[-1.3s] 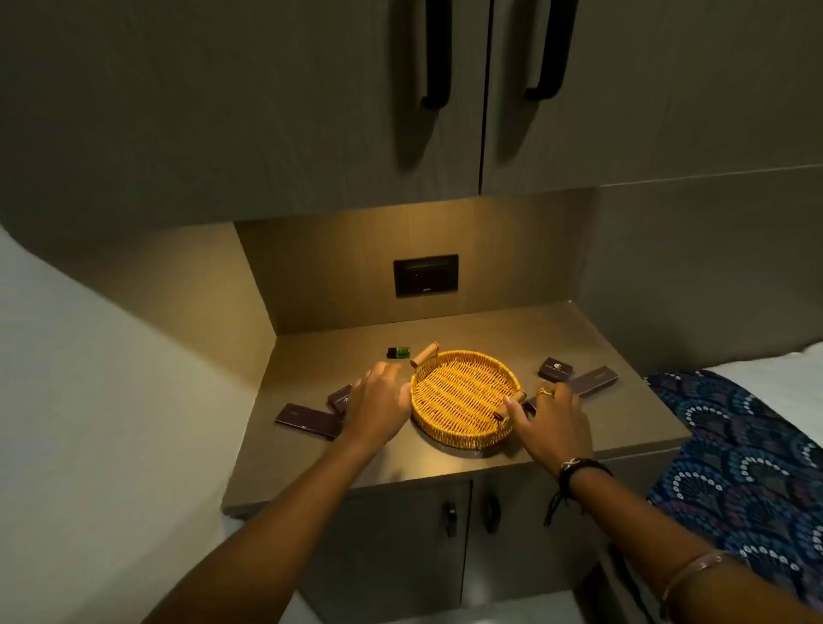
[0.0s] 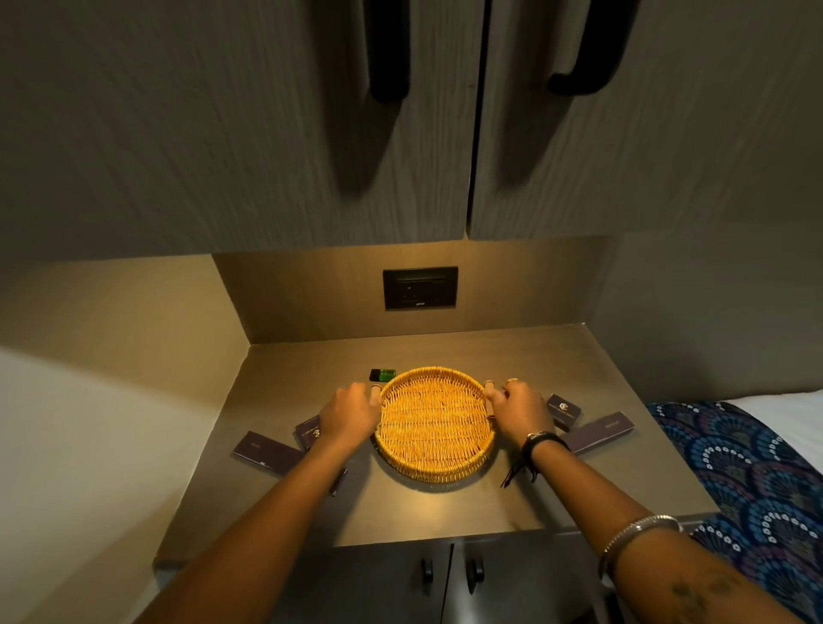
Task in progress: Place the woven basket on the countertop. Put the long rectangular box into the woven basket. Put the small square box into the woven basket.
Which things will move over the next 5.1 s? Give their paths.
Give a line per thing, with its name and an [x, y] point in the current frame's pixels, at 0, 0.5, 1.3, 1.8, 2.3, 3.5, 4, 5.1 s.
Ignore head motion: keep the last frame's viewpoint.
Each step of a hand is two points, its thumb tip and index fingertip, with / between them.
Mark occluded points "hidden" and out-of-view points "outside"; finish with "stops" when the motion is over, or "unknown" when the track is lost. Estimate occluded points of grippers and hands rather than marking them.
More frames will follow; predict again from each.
long brown rectangular box: [285, 461] [291, 465] [278, 466] [321, 380] [401, 390] [398, 398] [389, 393] [389, 393]
long brown rectangular box: [579, 439] [577, 442] [582, 440] [462, 367] [458, 389] [460, 399] [455, 409] [455, 409]
small brown square box: [309, 431] [309, 431] [309, 431] [309, 431] [309, 431] [309, 431] [309, 431] [320, 447]
left hand: [371, 388]/[365, 409] [292, 451]/[283, 485] [302, 448]/[284, 461] [358, 370]/[334, 376] [422, 397]/[391, 393] [419, 409]/[385, 402] [362, 376]/[339, 382] [334, 440]/[313, 434]
right hand: [497, 384]/[499, 407] [564, 429]/[590, 451] [575, 422]/[589, 436] [451, 358]/[469, 371] [452, 387]/[465, 391] [453, 393]/[464, 395] [517, 375]/[521, 387] [533, 417]/[548, 409]

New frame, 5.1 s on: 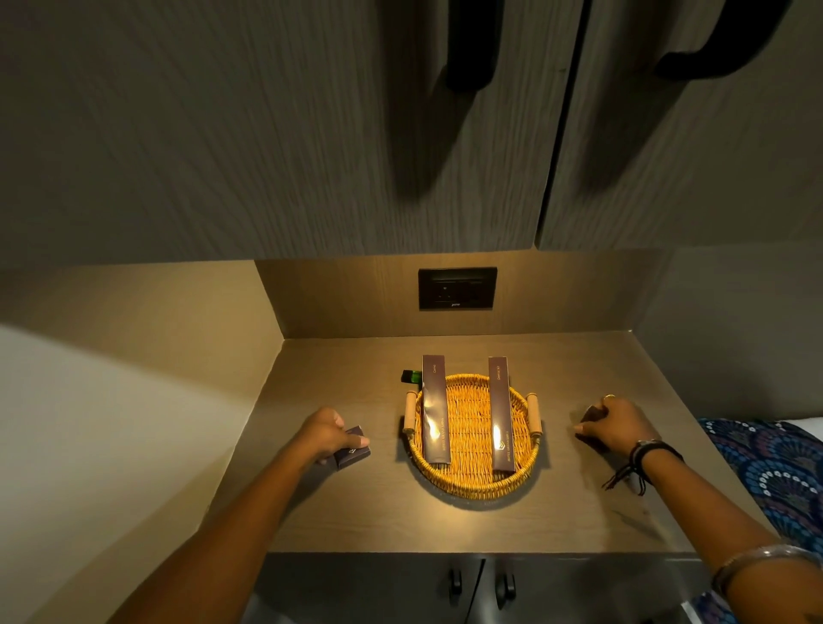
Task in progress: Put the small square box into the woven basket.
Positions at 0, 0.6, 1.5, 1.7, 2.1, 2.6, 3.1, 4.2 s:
small brown square box: [592, 422] [479, 385] [464, 391] stops
small brown square box: [351, 448] [345, 479] [390, 438] [421, 416] [441, 392] [463, 416] stops
left hand: [365, 441]/[345, 434] [354, 465]/[340, 476] [391, 430]/[386, 440] [414, 417]/[412, 422] [434, 402]/[437, 407] [359, 402]/[363, 409] [365, 384]/[370, 392] [412, 377]/[408, 376]
right hand: [574, 430]/[591, 423] [481, 379]/[476, 370] [465, 357]/[460, 358] [437, 371]/[442, 382] [452, 390]/[452, 390] [471, 404]/[474, 403] [461, 427]/[466, 406] [528, 404]/[528, 399]

